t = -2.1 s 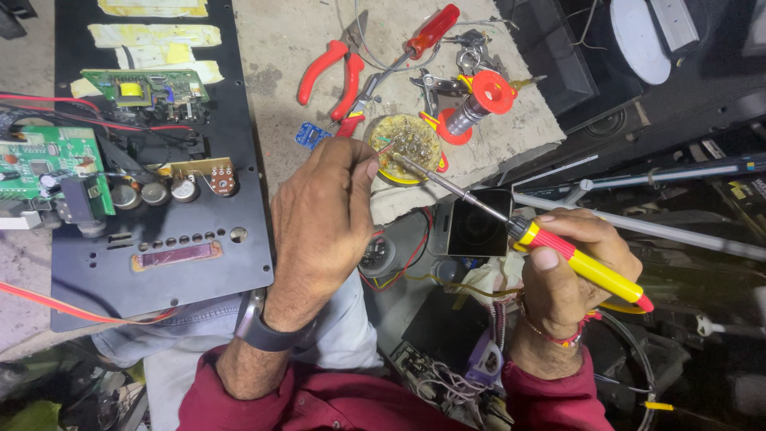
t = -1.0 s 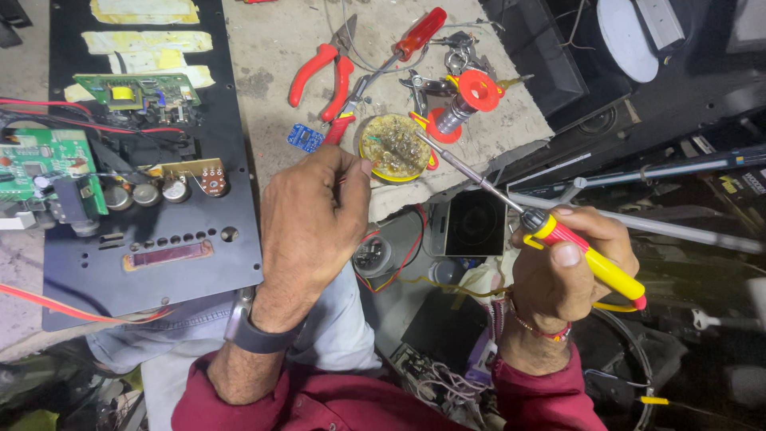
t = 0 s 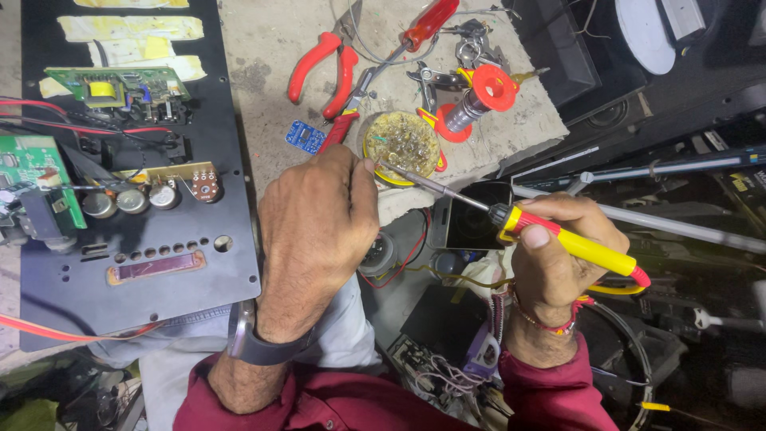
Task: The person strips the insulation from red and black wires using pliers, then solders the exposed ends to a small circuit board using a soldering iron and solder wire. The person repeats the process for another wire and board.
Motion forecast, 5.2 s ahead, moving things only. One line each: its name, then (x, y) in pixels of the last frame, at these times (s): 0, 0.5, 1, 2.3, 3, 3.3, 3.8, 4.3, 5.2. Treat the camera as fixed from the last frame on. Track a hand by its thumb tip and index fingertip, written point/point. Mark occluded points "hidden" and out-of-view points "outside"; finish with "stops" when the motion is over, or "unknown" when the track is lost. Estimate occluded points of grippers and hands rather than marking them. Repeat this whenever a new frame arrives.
yellow and red soldering iron: (511, 219) (524, 221) (527, 221) (519, 220) (589, 260) (574, 254) (514, 199) (492, 201) (492, 201)
bunch of thin red, orange and black wires: hidden hidden hidden hidden (397, 195) (398, 223) (406, 251) (399, 266) (396, 278)
left hand: (368, 166)/(350, 188) (368, 165)/(351, 187) (367, 167)/(346, 193) (365, 167)/(348, 196) (383, 190)/(379, 202) (386, 219)/(382, 227) (392, 246)/(387, 251) (387, 264)/(381, 264) (385, 277)/(378, 275)
right hand: (539, 233)/(530, 211) (555, 238)/(543, 212) (559, 241)/(546, 212) (548, 236)/(539, 212) (622, 278)/(599, 260) (598, 259)/(586, 251) (534, 187)/(522, 183) (439, 268)/(440, 247) (401, 282)/(413, 279)

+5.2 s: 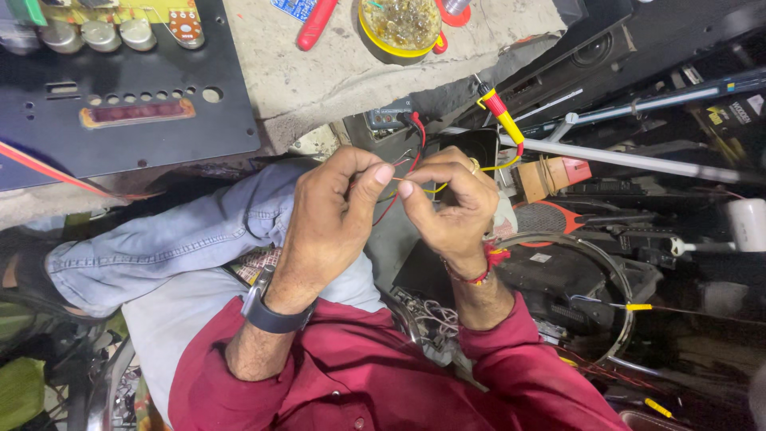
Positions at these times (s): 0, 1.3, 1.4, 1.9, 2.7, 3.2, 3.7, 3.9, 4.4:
bunch of thin red, orange and black wires: (397, 175) (398, 171) (398, 171) (396, 170) (392, 177) (370, 192) (348, 208) (343, 217) (297, 262)
left hand: (387, 169)/(379, 174) (389, 175)/(376, 175) (387, 175)/(375, 175) (383, 177)/(372, 177) (381, 181)/(374, 182) (383, 186)/(381, 188) (273, 266)/(272, 264) (212, 319)/(212, 314) (156, 389)/(159, 383)
right hand: (402, 182)/(414, 176) (416, 163)/(413, 168) (420, 163)/(412, 159) (412, 167)/(407, 166) (408, 169)/(403, 164) (404, 174)/(404, 162) (437, 147)/(440, 140) (463, 121)/(468, 121) (437, 135)/(447, 130)

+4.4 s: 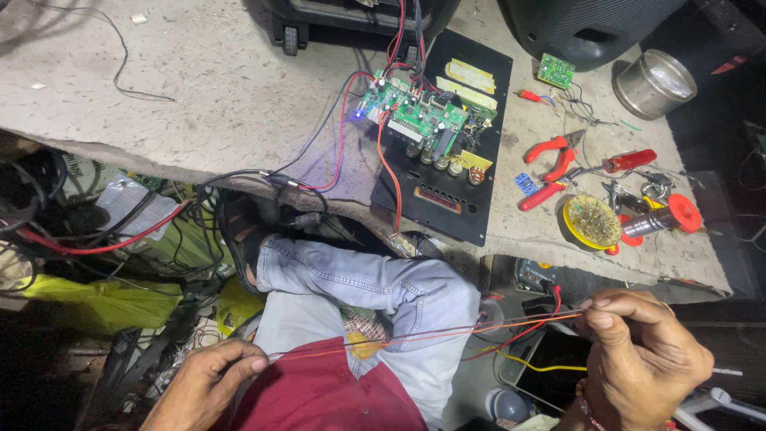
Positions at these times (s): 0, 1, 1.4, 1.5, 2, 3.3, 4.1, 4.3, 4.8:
bunch of thin red, orange and black wires: (425, 334) (305, 203) (281, 124) (287, 117) (305, 117) (303, 126) (285, 111) (275, 120) (284, 135)
left hand: (261, 361)/(262, 360) (324, 84)/(338, 73) outside outside outside outside outside outside outside
right hand: (590, 304)/(599, 305) (477, 134)/(490, 114) (427, 17)/(430, 5) (416, 12)/outside (402, 12)/outside (414, 6)/(408, 10) outside outside (369, 4)/outside

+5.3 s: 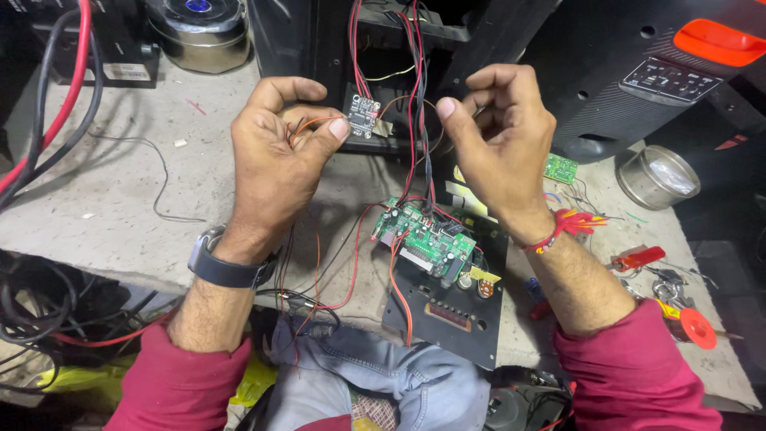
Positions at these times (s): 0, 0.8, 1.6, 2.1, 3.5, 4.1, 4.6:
bunch of thin red, orange and black wires: (299, 245) (289, 243) (288, 263) (294, 256) (298, 262) (295, 258) (292, 252)
small black circuit board: (363, 116) (380, 107) (381, 110) (383, 110) (367, 113) (363, 121) (349, 117)
left hand: (345, 125)/(322, 92) (359, 120)/(350, 99) (341, 129)/(339, 137) (351, 127)/(347, 120) (348, 135)/(341, 130) (345, 143)/(342, 140) (332, 139)/(323, 141)
right hand: (437, 100)/(465, 82) (388, 134)/(415, 87) (387, 132)/(415, 91) (386, 135)/(415, 93) (378, 148)/(408, 74) (366, 144)/(394, 91) (428, 150)/(477, 78)

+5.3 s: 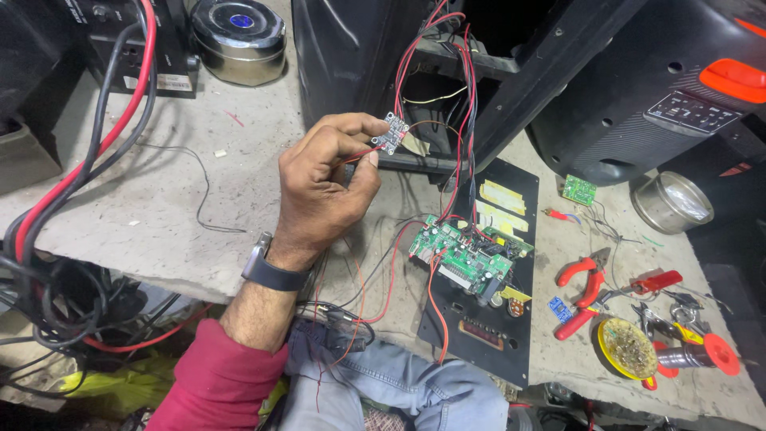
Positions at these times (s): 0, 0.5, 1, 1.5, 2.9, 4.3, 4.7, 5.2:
yellow and red soldering iron: hidden hidden hidden (653, 306) (514, 223) (513, 228) (507, 225) (501, 226)

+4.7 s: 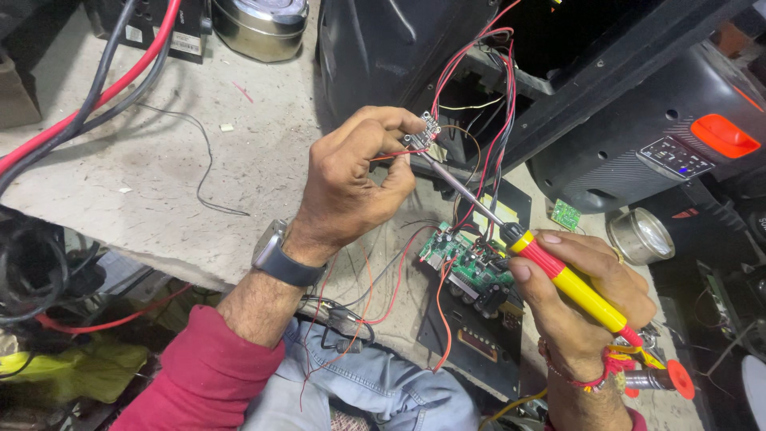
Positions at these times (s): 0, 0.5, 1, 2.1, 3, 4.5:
yellow and red soldering iron: (521, 241) (516, 242) (525, 254) (539, 258) (585, 265) (606, 278)
right hand: (516, 260)/(546, 245) (510, 261)/(543, 244) (520, 270)/(556, 259) (532, 276)/(571, 267) (574, 312)/(614, 278) (604, 351)/(646, 296)

